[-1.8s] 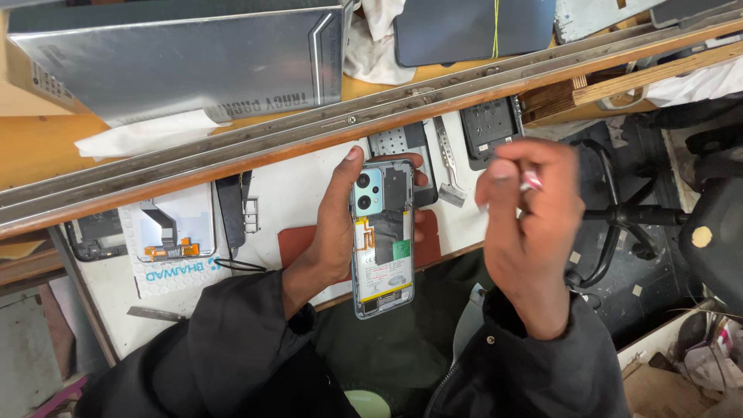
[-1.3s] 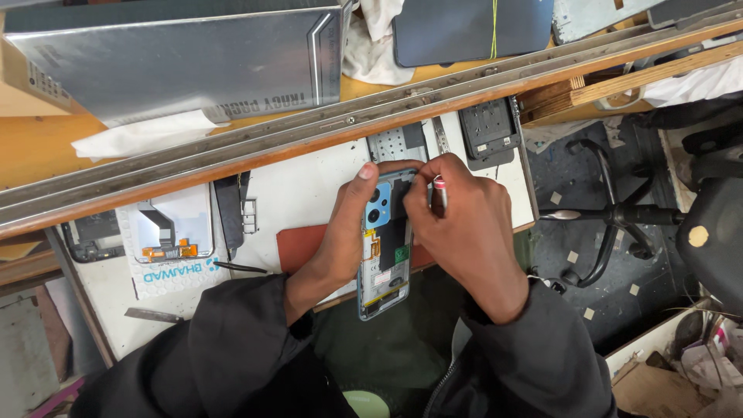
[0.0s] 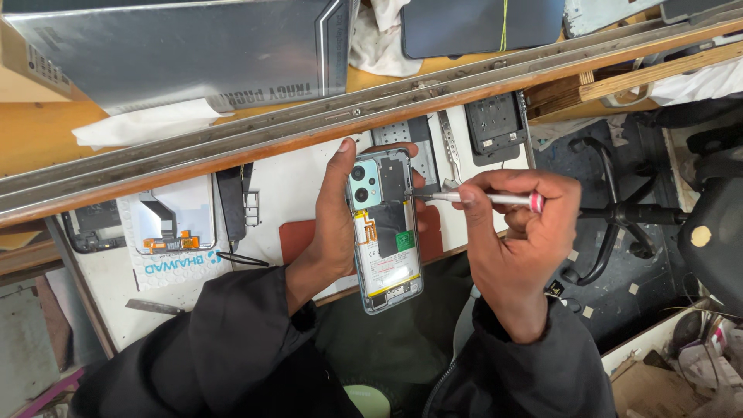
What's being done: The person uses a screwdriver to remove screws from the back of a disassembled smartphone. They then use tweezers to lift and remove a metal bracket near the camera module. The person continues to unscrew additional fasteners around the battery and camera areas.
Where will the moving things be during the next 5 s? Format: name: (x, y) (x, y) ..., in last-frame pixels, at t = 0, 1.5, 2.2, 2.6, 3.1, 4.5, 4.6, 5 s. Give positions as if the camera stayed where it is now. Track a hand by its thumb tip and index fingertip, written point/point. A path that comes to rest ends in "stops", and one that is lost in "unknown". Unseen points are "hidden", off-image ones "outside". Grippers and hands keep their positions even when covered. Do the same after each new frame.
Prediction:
silver screwdriver with pink cap: (478, 199) (466, 191) (498, 175) (483, 173) (507, 173) (448, 199) (446, 199) (441, 197)
left hand: (344, 142)/(416, 152) (337, 142)/(409, 151) (348, 141)/(419, 147) (359, 142)/(426, 160) (357, 141)/(422, 155) stops
right hand: (467, 192)/(512, 179) (460, 193)/(488, 174) (496, 168)/(534, 165) (476, 172)/(511, 164) (505, 171)/(546, 163) (472, 180)/(472, 186) (471, 179)/(470, 184) (467, 174)/(464, 184)

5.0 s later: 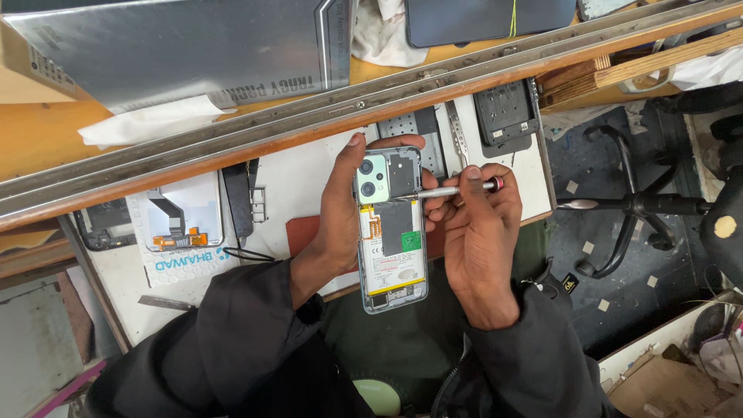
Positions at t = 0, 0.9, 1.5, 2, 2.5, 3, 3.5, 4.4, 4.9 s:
opened light blue smartphone: (391, 230) (391, 230) (392, 231) (394, 230) (398, 237) (423, 278) (438, 286) (444, 286) (462, 261)
silver screwdriver with pink cap: (448, 192) (444, 190) (441, 191) (462, 188) (458, 210) (472, 255) (453, 259) (461, 263) (472, 287)
light blue camera lens cover: (373, 178) (372, 178) (368, 177) (373, 181) (379, 190) (398, 222) (409, 230) (420, 245) (442, 264)
left hand: (354, 135)/(423, 142) (353, 136)/(422, 143) (352, 136)/(421, 144) (352, 140)/(421, 143) (352, 145)/(428, 142) (363, 172)/(437, 180) (383, 180)/(444, 193) (389, 197)/(453, 200) (414, 247)/(460, 223)
right hand: (474, 168)/(471, 177) (474, 168)/(468, 178) (470, 167)/(462, 175) (486, 165)/(490, 163) (469, 197)/(484, 204) (461, 268)/(460, 248) (460, 265)/(461, 251) (476, 269)/(475, 253) (427, 299)/(461, 280)

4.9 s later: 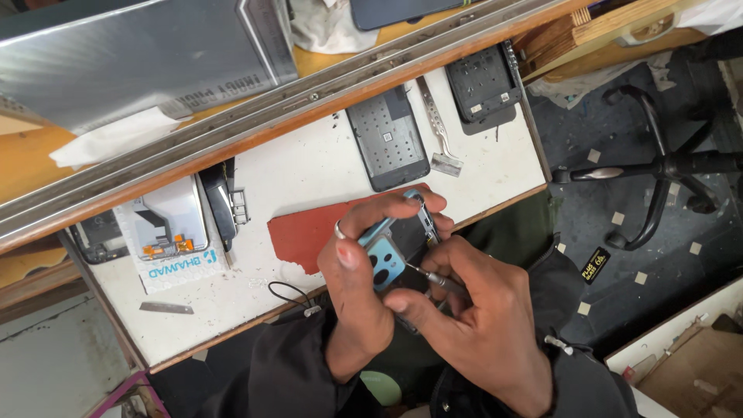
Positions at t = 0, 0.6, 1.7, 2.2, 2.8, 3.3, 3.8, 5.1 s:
opened light blue smartphone: (406, 258) (411, 261) (397, 260) (392, 266) (402, 264) (384, 262) (387, 266) (387, 254)
silver screwdriver with pink cap: (441, 281) (451, 282) (464, 316) (454, 350) (454, 323) (446, 336) (451, 295) (439, 371)
light blue camera lens cover: (384, 262) (388, 270) (370, 279) (372, 301) (380, 302) (368, 308) (377, 299) (367, 318)
left hand: (341, 247)/(411, 215) (352, 253)/(415, 234) (317, 289)/(389, 222) (316, 379)/(376, 247) (326, 322)/(390, 250) (326, 359)/(372, 249) (320, 333)/(377, 253) (265, 252)/(346, 212)
right hand: (391, 297)/(430, 274) (401, 283)/(428, 284) (391, 295)/(418, 244) (396, 320)/(400, 278) (388, 313)/(404, 290) (385, 314)/(391, 267) (371, 316)/(397, 293) (373, 329)/(394, 320)

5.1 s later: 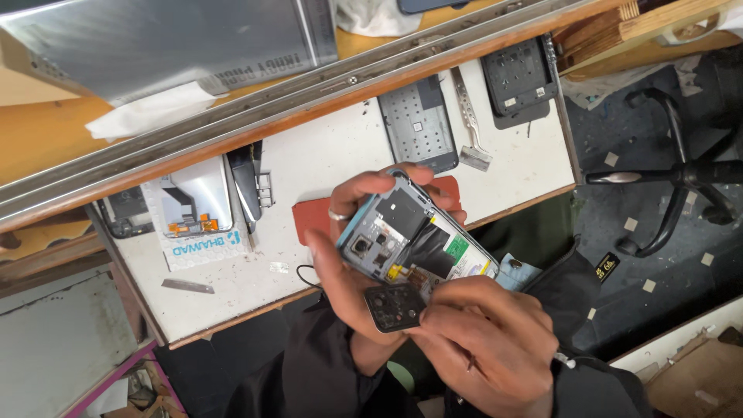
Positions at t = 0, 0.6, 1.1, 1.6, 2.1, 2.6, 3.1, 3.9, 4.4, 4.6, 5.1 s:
opened light blue smartphone: (424, 244) (351, 273) (386, 246) (401, 219) (400, 220) (398, 222) (397, 221) (399, 217) stops
silver screwdriver with pink cap: (470, 363) (464, 154) (518, 138) (551, 179) (531, 228) (467, 232) (459, 231) (436, 210) (427, 194) (424, 183) (433, 169)
light blue camera lens cover: (395, 308) (427, 116) (409, 104) stops
left hand: (302, 235)/(385, 200) (271, 181)/(337, 174) (330, 136)/(395, 143) (365, 115)/(427, 131) (368, 122)/(428, 135) (366, 126)/(425, 137) (358, 127)/(421, 135) (351, 123)/(408, 127) (345, 118)/(399, 119) (339, 116)/(395, 115) (347, 122)/(402, 123)
right hand: (402, 318)/(425, 311) (448, 141)/(447, 136) (490, 148)/(479, 103) (551, 199)/(563, 185) (520, 223)/(525, 194) (444, 226)/(449, 214) (435, 224)/(439, 212) (420, 218)/(422, 194) (403, 199)/(402, 168) (389, 212)/(403, 146) (408, 169)/(433, 158)

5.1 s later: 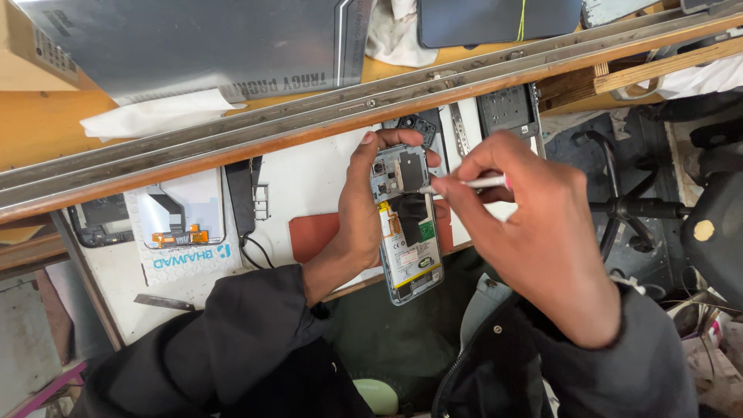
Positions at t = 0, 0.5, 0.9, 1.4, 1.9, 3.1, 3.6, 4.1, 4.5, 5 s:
silver screwdriver with pink cap: (464, 185) (462, 188) (463, 191) (504, 192) (484, 180) (460, 151) (451, 154) (477, 157) (470, 156) (467, 158)
left hand: (366, 137)/(414, 143) (363, 133)/(414, 138) (365, 136)/(414, 141) (371, 133)/(421, 143) (383, 143)/(432, 155) (375, 141)/(424, 153) (372, 140)/(420, 150) (372, 141)/(424, 151) (377, 142)/(426, 154) (361, 137)/(426, 154)
right hand: (440, 183)/(465, 175) (441, 191)/(469, 151) (464, 205)/(475, 167) (501, 178)/(535, 167) (478, 177)/(512, 167) (427, 166)/(471, 134) (430, 175)/(463, 133) (464, 156)/(499, 143) (460, 152)/(495, 141) (449, 144)/(491, 144)

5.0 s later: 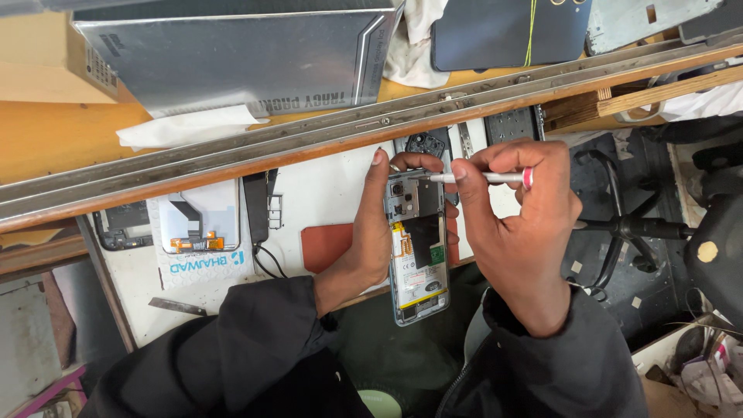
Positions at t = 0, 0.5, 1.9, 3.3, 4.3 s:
silver screwdriver with pink cap: (476, 178) (456, 172) (482, 182) (443, 159) (469, 177)
right hand: (459, 164)/(499, 166) (447, 185)/(468, 166) (473, 186)/(509, 168) (439, 168)/(460, 144) (452, 177)/(497, 172)

